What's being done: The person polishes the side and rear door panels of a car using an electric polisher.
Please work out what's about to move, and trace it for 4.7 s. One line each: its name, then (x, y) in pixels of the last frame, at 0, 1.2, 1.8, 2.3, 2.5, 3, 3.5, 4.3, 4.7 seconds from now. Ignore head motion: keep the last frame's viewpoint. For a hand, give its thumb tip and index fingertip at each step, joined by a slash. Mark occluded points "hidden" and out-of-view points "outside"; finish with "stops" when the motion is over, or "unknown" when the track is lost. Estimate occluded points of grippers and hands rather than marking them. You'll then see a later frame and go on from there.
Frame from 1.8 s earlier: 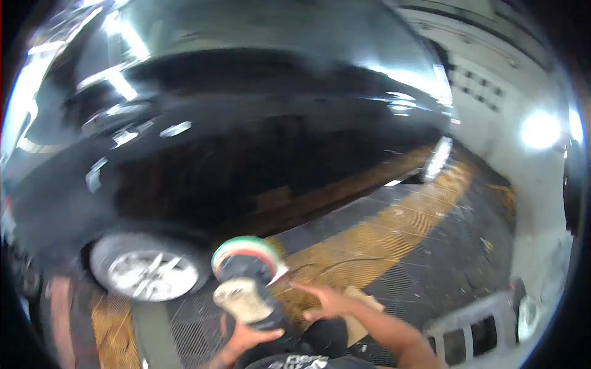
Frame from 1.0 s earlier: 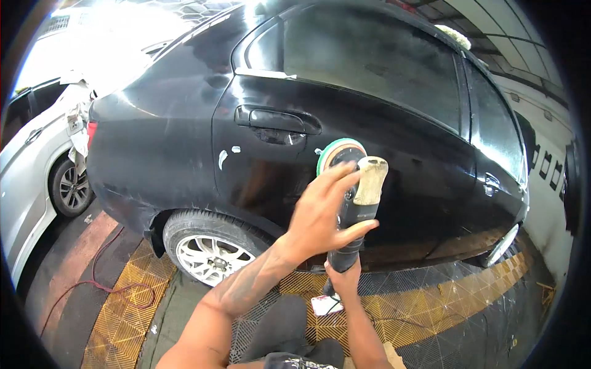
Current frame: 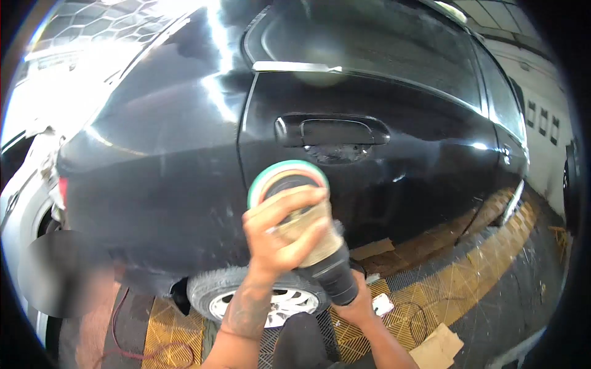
electric polisher with green pad: (312, 240) (311, 249) (343, 241) (332, 239) (368, 236) (342, 242) (308, 271) (428, 223) (397, 222)
left hand: (323, 221)/(320, 195) (308, 231)/(299, 205) (357, 220)/(356, 197) (342, 217)/(340, 193) (391, 208)/(391, 189) (356, 223)/(357, 203) (299, 254)/(294, 238) (454, 186)/(453, 173) (420, 187)/(419, 171)
right hand: (332, 299)/(348, 270) (339, 301)/(353, 278) (348, 300)/(359, 284) (342, 299)/(355, 282) (363, 299)/(371, 287) (341, 302)/(349, 293) (340, 316)/(345, 298) (404, 287)/(409, 285) (393, 284)/(400, 277)

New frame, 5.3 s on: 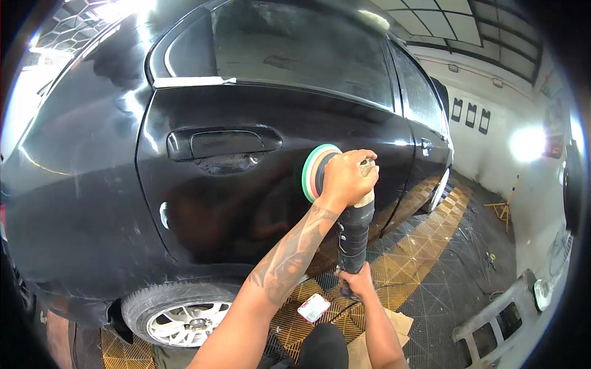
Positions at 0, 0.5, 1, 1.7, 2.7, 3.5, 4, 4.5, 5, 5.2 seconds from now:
electric polisher with green pad: (353, 210) (334, 206) (362, 201) (348, 205) (325, 233) (270, 242) (209, 239) (217, 240) (214, 264) (206, 284)
left hand: (375, 167)/(372, 156) (355, 162)/(353, 151) (387, 157)/(382, 149) (367, 154)/(363, 145) (333, 181)/(330, 171) (274, 210)/(269, 197) (181, 206)/(180, 188) (199, 202)/(198, 186) (182, 249)/(177, 231) (165, 269)/(161, 253)
right hand: (337, 272)/(341, 271) (330, 268)/(335, 261) (344, 263)/(348, 260) (335, 262)/(339, 259) (311, 281)/(315, 275) (280, 291)/(285, 284) (250, 301)/(256, 288) (253, 305)/(260, 292) (270, 306)/(274, 294) (282, 313)/(281, 299)

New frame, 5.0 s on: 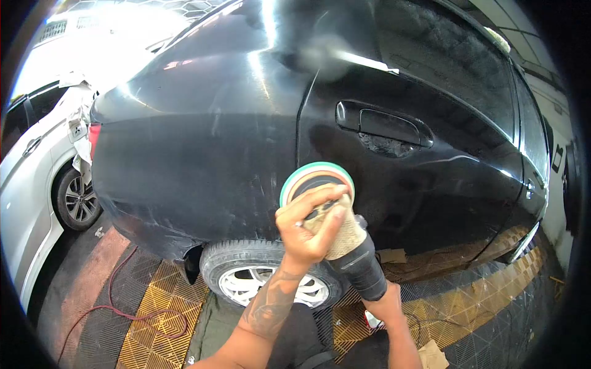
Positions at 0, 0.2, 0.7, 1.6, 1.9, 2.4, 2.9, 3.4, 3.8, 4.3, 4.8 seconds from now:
electric polisher with green pad: (342, 236) (326, 253) (327, 192) (350, 273) (315, 277) (346, 280) (334, 265) (363, 274) (304, 267) (309, 260) (312, 251)
left hand: (339, 210)/(338, 192) (305, 226)/(306, 209) (301, 144)/(300, 126) (367, 254)/(369, 240) (332, 259)/(335, 246) (374, 270)/(379, 257) (357, 245)/(360, 231) (396, 256)/(399, 243) (304, 249)/(306, 235) (298, 236)/(298, 219) (298, 223)/(300, 206)
right hand: (364, 295)/(371, 285) (373, 305)/(377, 291) (372, 267)/(376, 253) (340, 326)/(349, 318) (322, 325)/(330, 316) (326, 326)/(334, 323) (334, 319)/(344, 309) (339, 324)/(348, 318) (326, 318)/(334, 307) (337, 318)/(343, 307) (344, 313)/(350, 299)

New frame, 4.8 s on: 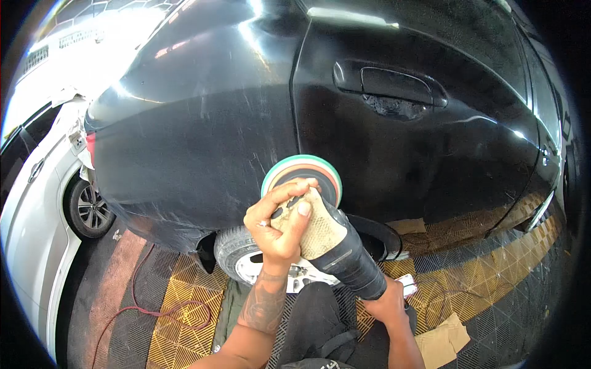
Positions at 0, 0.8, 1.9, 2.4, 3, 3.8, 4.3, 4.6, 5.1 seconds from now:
electric polisher with green pad: (323, 232) (341, 177) (349, 163) (369, 162) (434, 168) (302, 156) (306, 124) (300, 122) (307, 116)
left hand: (301, 204)/(302, 184) (333, 111)/(333, 94) (338, 93)/(340, 71) (391, 97)/(390, 82) (485, 122)/(478, 109) (279, 56)/(286, 42) (323, 1)/(325, 6) outside/(310, 3) outside
right hand: (364, 294)/(370, 279) (365, 265)/(375, 248) (367, 256)/(377, 239) (370, 257)/(379, 244) (395, 254)/(402, 248) (328, 265)/(339, 247) (300, 277)/(349, 212) (296, 279)/(345, 213) (299, 279)/(344, 213)

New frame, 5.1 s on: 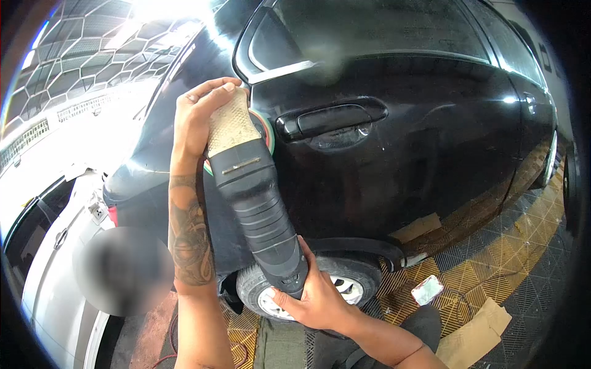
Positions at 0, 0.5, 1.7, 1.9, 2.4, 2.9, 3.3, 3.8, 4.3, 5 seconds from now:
electric polisher with green pad: (247, 180) (249, 183) (248, 181) (244, 187) (255, 208) (268, 224) (289, 218) (299, 221) (368, 212) (398, 202)
left hand: (228, 86)/(237, 83) (227, 92)/(237, 88) (227, 89)/(237, 84) (219, 99)/(230, 92) (223, 125)/(234, 115) (230, 162)/(237, 147) (252, 153)/(258, 138) (256, 160)/(261, 145) (354, 170)/(354, 154) (400, 160)/(399, 146)
right hand: (272, 292)/(308, 238) (288, 289)/(312, 242) (270, 297)/(306, 240) (273, 300)/(309, 243) (290, 307)/(320, 254) (316, 309)/(334, 257) (337, 307)/(353, 254) (357, 303)/(371, 250) (393, 281)/(405, 258) (408, 270)/(417, 258)

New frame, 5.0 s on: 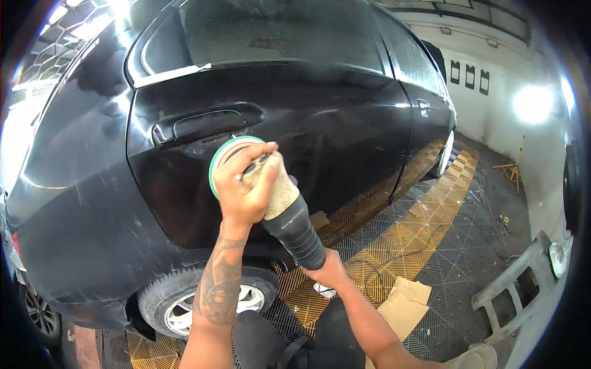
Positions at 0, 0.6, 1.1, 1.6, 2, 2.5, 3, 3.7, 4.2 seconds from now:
electric polisher with green pad: (277, 203) (313, 184) (312, 176) (324, 175) (329, 173) (325, 176) (319, 179) (205, 241) (270, 233)
left hand: (273, 161)/(273, 148) (301, 137)/(298, 127) (291, 129)/(287, 117) (317, 121)/(313, 111) (322, 115)/(319, 107) (308, 123)/(303, 116) (307, 127)/(304, 117) (178, 218)/(174, 200) (276, 206)/(272, 187)
right hand: (302, 267)/(309, 255) (341, 246)/(348, 237) (350, 240)/(357, 231) (364, 238)/(349, 230) (361, 243)/(354, 229) (351, 242)/(353, 232) (341, 241)/(348, 233) (256, 290)/(260, 274) (282, 293)/(289, 284)

